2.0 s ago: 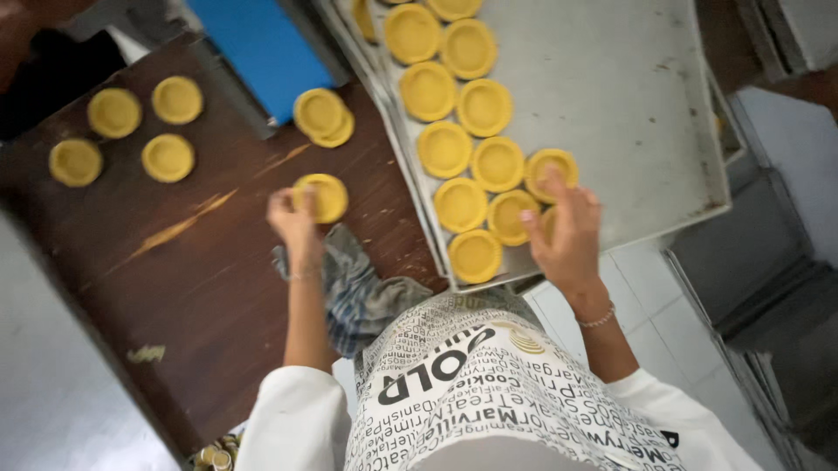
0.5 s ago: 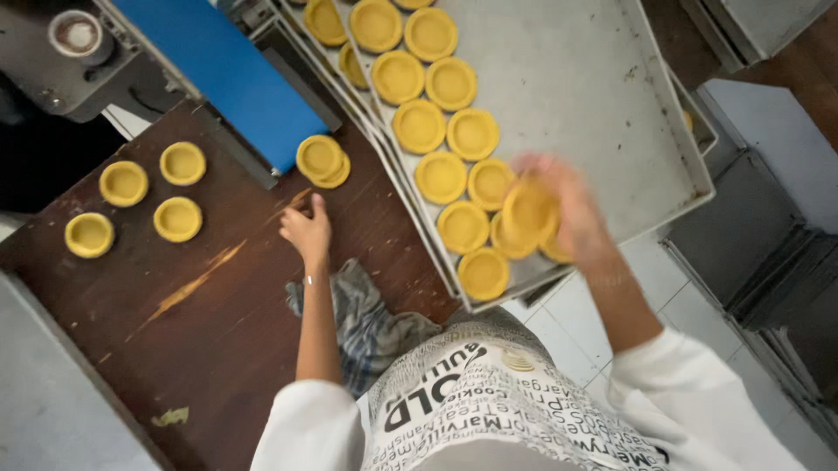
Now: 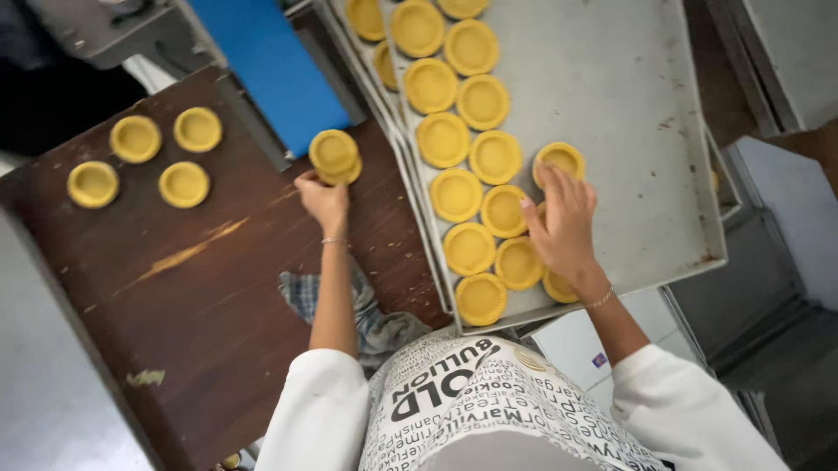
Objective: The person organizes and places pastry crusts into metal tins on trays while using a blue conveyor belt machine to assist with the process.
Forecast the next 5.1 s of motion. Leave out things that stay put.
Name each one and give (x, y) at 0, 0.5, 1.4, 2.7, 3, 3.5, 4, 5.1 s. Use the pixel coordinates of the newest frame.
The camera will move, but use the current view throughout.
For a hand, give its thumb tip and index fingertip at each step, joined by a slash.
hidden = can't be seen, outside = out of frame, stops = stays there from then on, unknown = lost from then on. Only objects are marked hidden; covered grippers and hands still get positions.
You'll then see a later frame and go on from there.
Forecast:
yellow pastry crust: (559, 166) (539, 171) stops
yellow pastry crust: (333, 152) (334, 201) (366, 358) (535, 103) (525, 117) stops
yellow pastry crust: (342, 167) (350, 214) (316, 238) (316, 238) (327, 231) (349, 337) (364, 360) (521, 50)
left hand: (341, 177)/(315, 174) (345, 231)/(353, 221) (397, 356)/(388, 318) (398, 210)/(386, 189) (337, 234)/(297, 230) (377, 357)/(382, 309) (387, 359)/(376, 326) (326, 261)/(322, 253)
right hand: (524, 198)/(538, 165) (477, 305)/(500, 273) (364, 382)/(370, 302) (510, 146)/(518, 109) (511, 213)/(512, 170) (317, 399)/(303, 327) (380, 344)/(342, 300) (523, 27)/(509, 34)

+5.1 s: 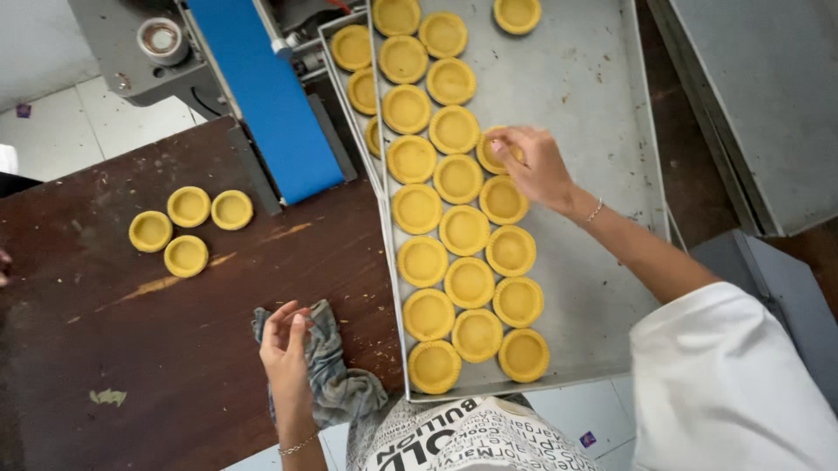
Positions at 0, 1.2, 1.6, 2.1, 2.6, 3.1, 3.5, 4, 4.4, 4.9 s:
yellow pastry crust: (186, 255) (190, 264) (115, 384) (285, 388) (505, 143) (479, 105) (485, 109) stops
yellow pastry crust: (232, 209) (232, 209) (232, 209) (232, 209) (232, 209) (232, 209) (214, 212) (246, 374) (286, 383) (521, 70)
left hand: (295, 316)/(294, 307) (208, 252)/(177, 266) (191, 350)/(182, 335) (323, 385)/(323, 349) (306, 288)/(304, 274) (265, 292)/(251, 292) (234, 213)/(213, 232) (280, 342)/(280, 324) (257, 353)/(260, 332) (119, 247)/(106, 261)
right hand: (500, 131)/(492, 132) (348, 261)/(335, 240) (99, 408)/(102, 330) (264, 421)/(288, 338) (520, 107)/(511, 111) (457, 153)/(462, 113) (420, 260)/(420, 220) (255, 366)/(279, 320) (318, 321)/(299, 320) (551, 33)/(558, 42)

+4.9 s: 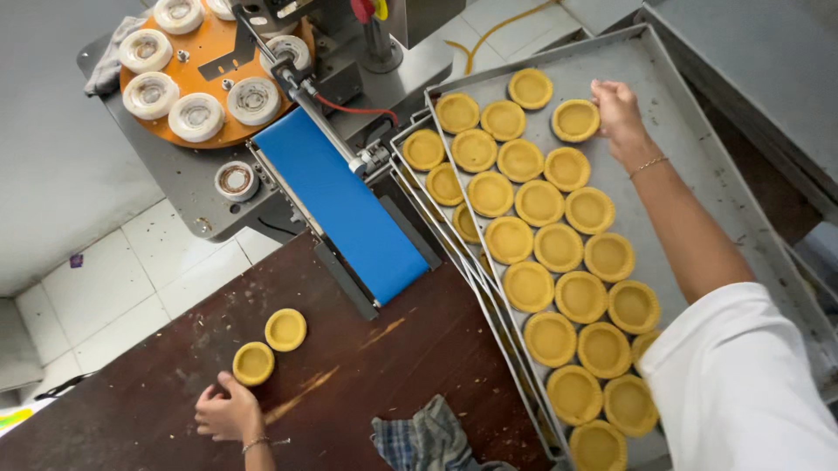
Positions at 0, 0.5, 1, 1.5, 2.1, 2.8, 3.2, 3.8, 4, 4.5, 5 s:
yellow pastry crust: (575, 120) (557, 138) hidden hidden hidden hidden hidden hidden hidden hidden hidden
yellow pastry crust: (253, 362) (288, 388) outside (776, 433) (722, 366) (708, 364) stops
yellow pastry crust: (285, 330) (285, 330) (284, 329) (390, 395) (385, 401) (688, 282) (682, 288) stops
blue and grey checked cloth: (429, 441) (429, 441) (429, 441) (429, 441) (429, 441) (429, 441) (429, 441) (429, 441) (429, 441) (429, 441) outside
left hand: (225, 374)/(214, 391) (283, 388)/(273, 386) (320, 333)/(296, 324) (377, 417)/(375, 399) (383, 411)/(364, 414) (707, 301)/(704, 277) (735, 456)/(724, 422) outside outside outside outside
right hand: (594, 83)/(599, 88) (523, 212)/(528, 186) outside/(573, 464) (773, 427)/(803, 414) (680, 416)/(695, 370) (698, 329)/(697, 293) (691, 365)/(682, 334) outside outside outside outside

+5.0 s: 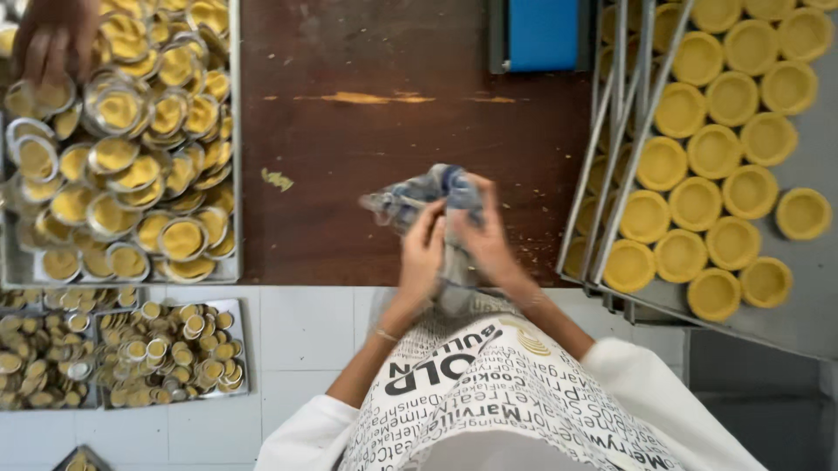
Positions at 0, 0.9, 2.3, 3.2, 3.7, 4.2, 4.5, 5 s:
blue and grey checked cloth: (435, 209) (432, 197) (435, 208) (479, 192) stops
left hand: (435, 215)/(440, 194) (427, 169)/(420, 139) (369, 164)/(443, 168) (474, 233)/(473, 220) (479, 235)/(468, 229) (478, 258)/(475, 257) (475, 246)/(476, 250) (476, 242)/(478, 241)
right hand: (460, 200)/(460, 181) (462, 152)/(445, 133) (466, 210)/(484, 163) (464, 223)/(475, 216) (466, 216)/(480, 215) (478, 238)/(488, 223) (480, 239)/(486, 227) (498, 230)/(497, 222)

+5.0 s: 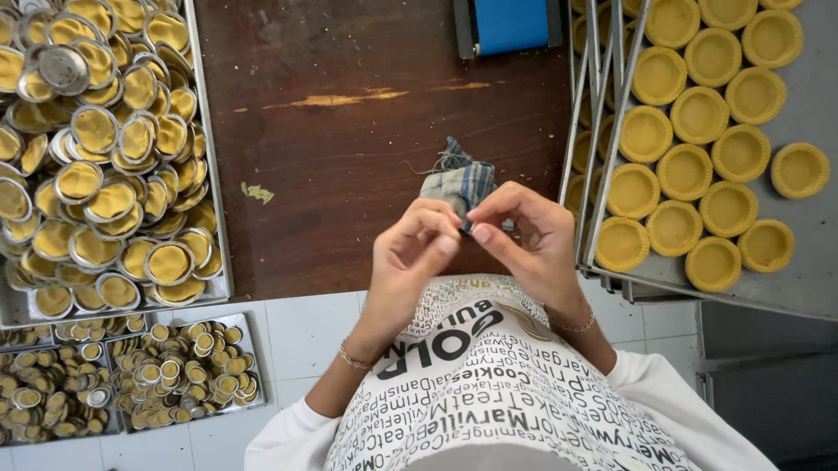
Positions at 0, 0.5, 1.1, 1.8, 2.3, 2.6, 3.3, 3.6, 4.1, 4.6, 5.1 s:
left hand: (452, 239)/(455, 237) (443, 248)/(425, 226) (483, 237)/(433, 228) (479, 231)/(429, 205) (469, 231)/(416, 208) (471, 230)/(427, 210) (463, 235)/(413, 211) (460, 229)/(433, 216) (486, 249)/(484, 189) (493, 267)/(494, 195) (493, 256)/(483, 181)
right hand: (474, 224)/(472, 215) (511, 214)/(502, 206) (497, 230)/(491, 234) (499, 212)/(498, 217) (483, 221)/(478, 229) (492, 210)/(485, 214) (469, 234)/(465, 236) (480, 218)/(470, 223) (479, 244)/(466, 237) (484, 263)/(468, 251) (481, 257)/(474, 249)

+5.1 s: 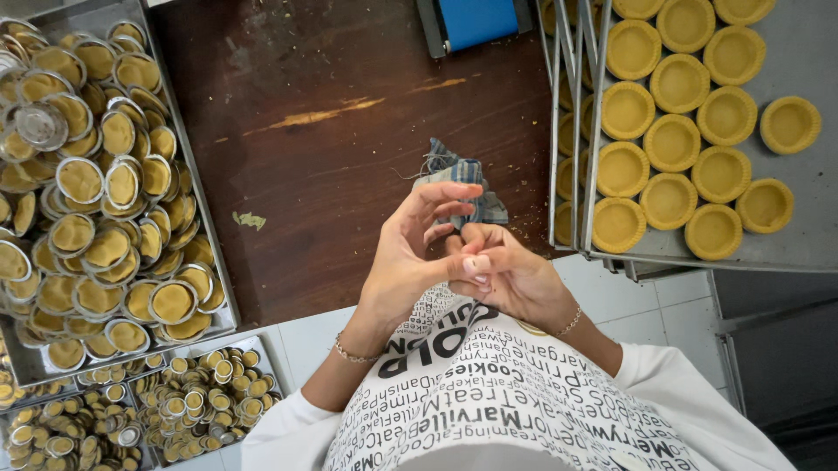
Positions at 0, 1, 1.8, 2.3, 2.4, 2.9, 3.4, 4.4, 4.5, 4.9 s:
blue and grey checked cloth: (458, 183) (450, 184) (452, 174) (451, 175) (450, 176) (445, 224) (420, 247) (424, 119) (464, 154) (468, 118)
left hand: (486, 262)/(466, 186) (437, 192)/(432, 192) (455, 205)/(446, 170) (451, 204)/(446, 172) (450, 203)/(445, 172) (432, 227)/(441, 212) (402, 222)/(402, 229) (454, 126)/(438, 105) (480, 167)/(480, 149) (464, 149)/(462, 122)
right hand: (476, 262)/(468, 255) (450, 203)/(450, 187) (452, 206)/(450, 171) (452, 206)/(450, 172) (453, 206)/(449, 176) (452, 222)/(450, 214) (428, 206)/(432, 224) (614, 313)/(599, 318) (624, 304)/(609, 310) (620, 291)/(618, 293)

